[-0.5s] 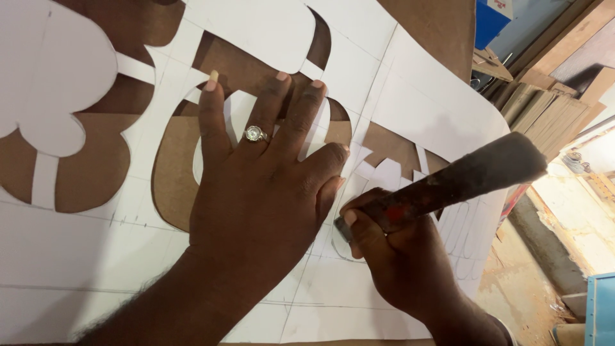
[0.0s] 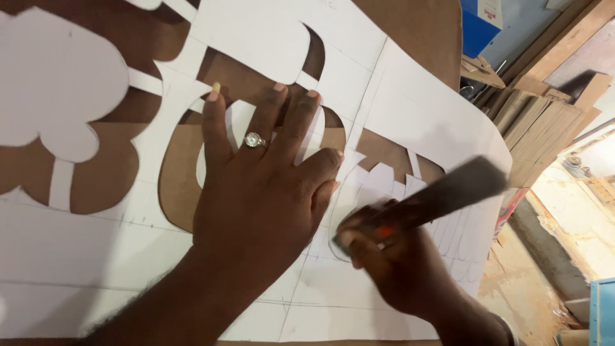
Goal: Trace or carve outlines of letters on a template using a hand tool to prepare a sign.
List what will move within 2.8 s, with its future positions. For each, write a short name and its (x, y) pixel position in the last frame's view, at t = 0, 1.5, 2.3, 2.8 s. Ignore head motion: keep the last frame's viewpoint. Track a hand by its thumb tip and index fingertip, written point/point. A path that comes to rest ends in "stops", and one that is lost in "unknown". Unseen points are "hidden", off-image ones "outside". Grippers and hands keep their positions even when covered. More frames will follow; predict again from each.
long dark metal cutting blade: (425, 205) (438, 174) (476, 193) (463, 181)
right hand: (347, 238)/(346, 238) (356, 199)/(352, 212) (390, 189)/(379, 191) (381, 196)/(372, 200)

